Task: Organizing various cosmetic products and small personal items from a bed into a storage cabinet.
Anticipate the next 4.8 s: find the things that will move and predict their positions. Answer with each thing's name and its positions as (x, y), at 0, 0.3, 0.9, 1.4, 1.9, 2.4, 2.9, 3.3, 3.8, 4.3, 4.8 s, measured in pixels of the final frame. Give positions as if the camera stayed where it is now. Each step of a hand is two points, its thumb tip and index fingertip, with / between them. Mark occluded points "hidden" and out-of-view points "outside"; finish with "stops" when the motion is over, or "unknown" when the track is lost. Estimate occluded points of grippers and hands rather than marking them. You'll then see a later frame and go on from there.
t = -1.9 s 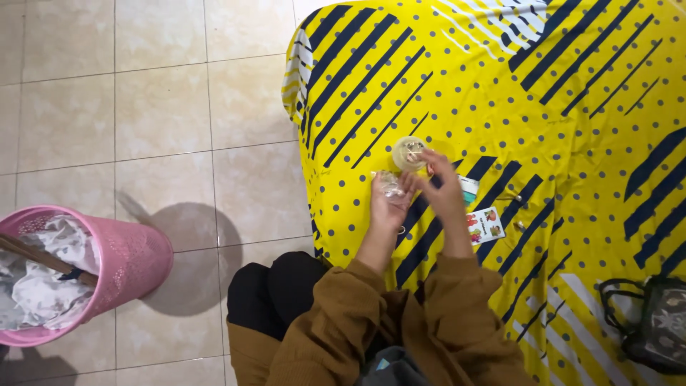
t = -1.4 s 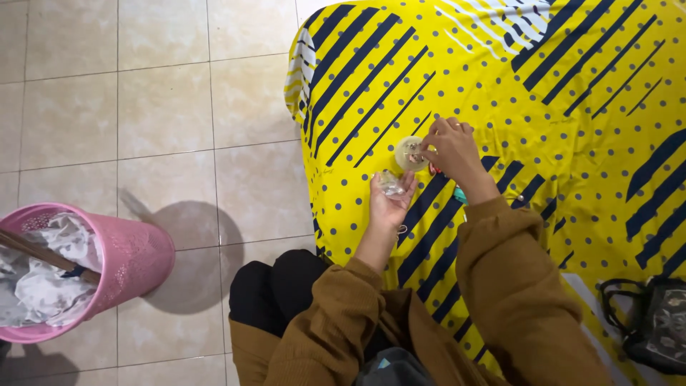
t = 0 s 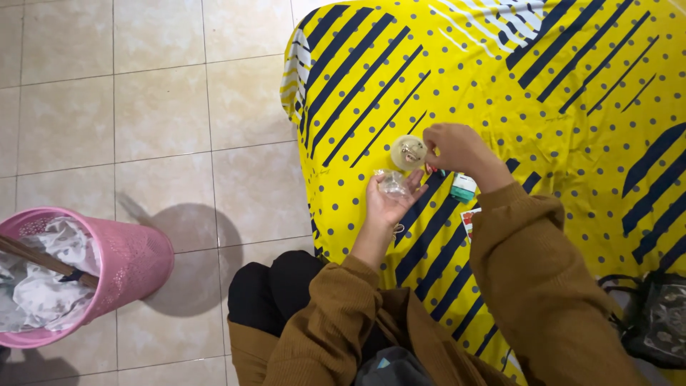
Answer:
small clear zip bag with white insert: (391, 184) (391, 184) (390, 184) (389, 180) (398, 176) (411, 184) (411, 183) (411, 184) (414, 173) (407, 200) (407, 200)
left hand: (383, 175)/(408, 168) (382, 172)/(391, 174) (381, 171)/(397, 169) (377, 171)/(397, 160) (387, 171)/(391, 154) (405, 172)/(403, 163) (405, 176)/(398, 153) (411, 177)/(404, 153) (411, 172)/(410, 155) (400, 190)/(400, 186) (396, 192)/(397, 190)
right hand: (427, 156)/(433, 150) (426, 181)/(430, 176) (400, 186)/(404, 183) (409, 191)/(410, 182) (426, 184)/(423, 181) (420, 175)/(422, 162) (420, 177)/(436, 161) (413, 182)/(428, 162) (431, 174)/(433, 167) (421, 189)/(422, 188) (422, 197)/(421, 194)

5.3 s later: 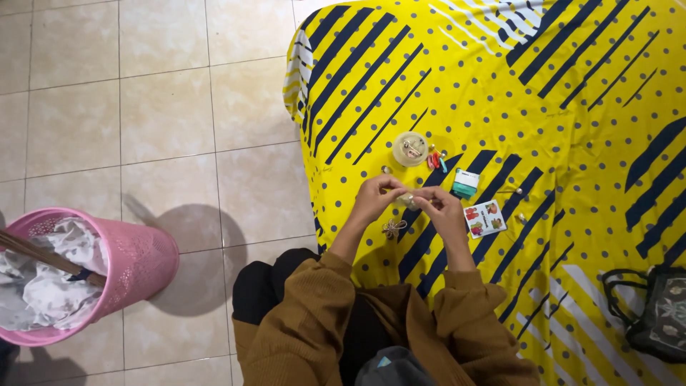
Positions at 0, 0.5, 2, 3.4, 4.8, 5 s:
small clear zip bag with white insert: (408, 199) (408, 190) (413, 181) (225, 164) outside outside
white card with colorful pictures: (485, 219) (485, 219) (485, 219) (236, 159) outside hidden
left hand: (405, 192)/(404, 190) (394, 190)/(396, 189) (424, 185)/(431, 175) (253, 170)/(248, 157) outside outside
right hand: (416, 198)/(416, 196) (397, 208)/(396, 200) (432, 201)/(428, 194) (266, 164)/(271, 142) outside outside

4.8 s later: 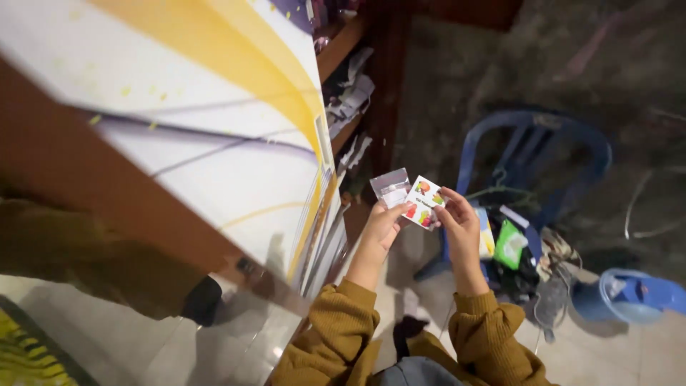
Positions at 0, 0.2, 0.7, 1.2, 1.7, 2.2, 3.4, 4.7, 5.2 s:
small clear zip bag with white insert: (391, 189) (386, 134) (342, 27) (335, 28) (340, 19) (346, 12) (289, 17) (286, 41) (265, 49)
white card with colorful pictures: (424, 202) (416, 139) (377, 17) (360, 12) (364, 11) (364, 7) outside stops
left hand: (409, 205)/(409, 189) (400, 141)/(400, 131) (363, 31)/(353, 26) (346, 29)/(340, 25) (344, 17)/(343, 13) (339, 8)/(352, 4) (282, 28)/(272, 25) (277, 55)/(267, 53) (296, 52)/(277, 47)
right hand: (438, 206)/(441, 190) (435, 138)/(432, 129) (396, 14)/(392, 9) (368, 4)/(367, 1) (367, 12)/(363, 14) (367, 11)/(365, 16) (297, 2)/outside (287, 22)/(283, 21) (259, 42)/(254, 42)

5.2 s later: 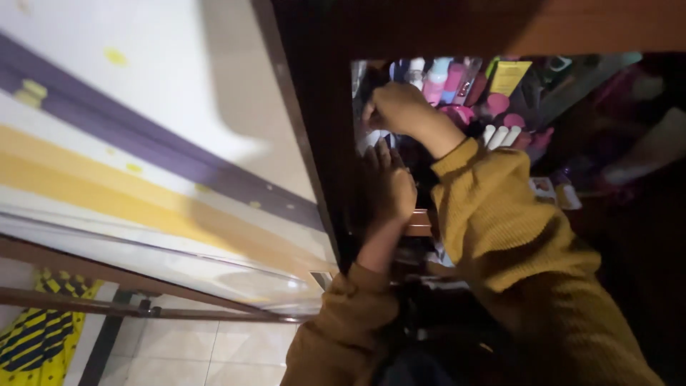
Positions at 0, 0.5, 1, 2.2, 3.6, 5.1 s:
small clear zip bag with white insert: (372, 137) (363, 120) (363, 118) hidden hidden hidden
left hand: (405, 169)/(389, 146) (400, 158)/(379, 143) (400, 157)/(376, 138) outside/(209, 382) outside outside
right hand: (371, 127)/(370, 120) (363, 103)/(363, 92) (362, 94)/(363, 92) (299, 375)/(270, 339) outside outside

